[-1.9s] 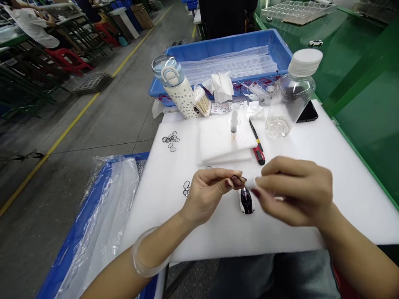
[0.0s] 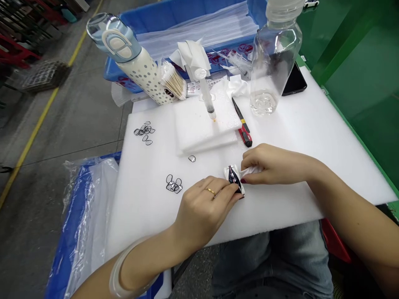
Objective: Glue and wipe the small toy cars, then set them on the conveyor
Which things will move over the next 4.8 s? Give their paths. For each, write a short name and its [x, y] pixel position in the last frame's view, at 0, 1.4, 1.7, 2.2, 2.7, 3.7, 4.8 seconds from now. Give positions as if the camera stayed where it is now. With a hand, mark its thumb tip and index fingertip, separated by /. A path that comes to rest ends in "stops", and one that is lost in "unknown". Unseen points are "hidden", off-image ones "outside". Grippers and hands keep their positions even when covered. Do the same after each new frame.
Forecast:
black and white toy car: [234, 180] [232, 182] [232, 181] [231, 182] [232, 184] [220, 184] [234, 179]
white wiping cloth: [251, 172] [250, 174] [252, 172] [250, 172] [258, 163] [263, 143] [271, 138]
left hand: [240, 190]/[238, 189] [232, 187]/[233, 167] [234, 189]/[236, 163] [231, 189]/[237, 165] [227, 185]/[242, 170] [222, 188]/[221, 176] [213, 197]/[224, 158]
right hand: [244, 178]/[247, 183] [239, 183]/[252, 182] [240, 183]/[250, 184] [235, 185]/[250, 180] [244, 175]/[255, 177] [249, 131]/[245, 129] [231, 187]/[215, 163]

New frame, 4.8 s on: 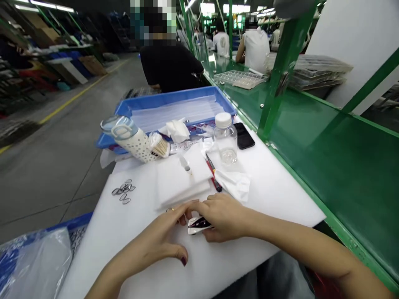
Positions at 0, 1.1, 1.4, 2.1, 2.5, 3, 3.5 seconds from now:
black and white toy car: [200, 224] [337, 189] stops
left hand: [187, 249]/[198, 206] [166, 200]/[154, 181] [169, 207]/[160, 179] [165, 204]/[164, 185] stops
right hand: [204, 234]/[190, 213] [226, 159]/[227, 143] [219, 160]/[224, 152] [207, 184]/[203, 178] [207, 185]/[203, 179] [238, 145]/[238, 147] [237, 131]/[244, 128]

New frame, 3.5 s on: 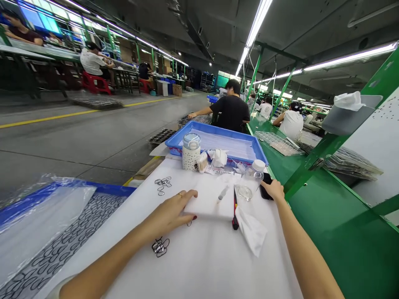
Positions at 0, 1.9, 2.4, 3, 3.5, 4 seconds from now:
left hand: [192, 213]/[196, 199] [195, 213]/[194, 198] [194, 211]/[191, 198] [188, 190]/[184, 176] [186, 188]/[179, 171] [188, 192]/[182, 173]
right hand: [262, 179]/[268, 180] [277, 185]/[274, 179] [274, 193]/[271, 185] [276, 192]/[272, 184] [273, 190]/[273, 182] [269, 195]/[270, 181]

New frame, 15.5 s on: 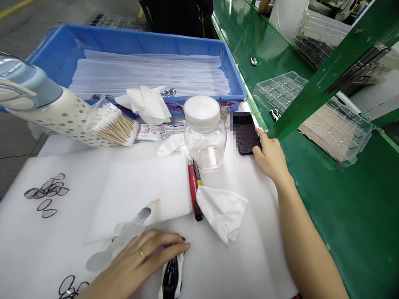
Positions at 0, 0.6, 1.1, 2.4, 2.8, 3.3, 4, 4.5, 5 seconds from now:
black and white toy car: [171, 276] [172, 272] [173, 279] [171, 280] outside [359, 268] hidden hidden hidden
black and white toy car: [275, 115] [275, 115] [275, 115] [275, 115] [275, 115] [275, 115] [310, 171] outside outside
glue syringe: [122, 238] [122, 238] [122, 238] [190, 259] [167, 245] [167, 245] [167, 245] [167, 245] [165, 227]
left hand: [162, 296]/[181, 247] [162, 288]/[186, 245] [168, 294]/[182, 257] [179, 296]/[166, 266] outside/[148, 243] [149, 295]/[155, 265] [145, 286]/[163, 273] outside/[153, 292] [171, 297]/[170, 272]
right hand: [257, 147]/[256, 129] [253, 143]/[252, 127] [271, 144]/[263, 135] [127, 279]/[156, 280] outside/[175, 280] [359, 270]/[367, 251] [299, 161]/[303, 158] [199, 291]/[184, 292] [135, 258]/[152, 239]

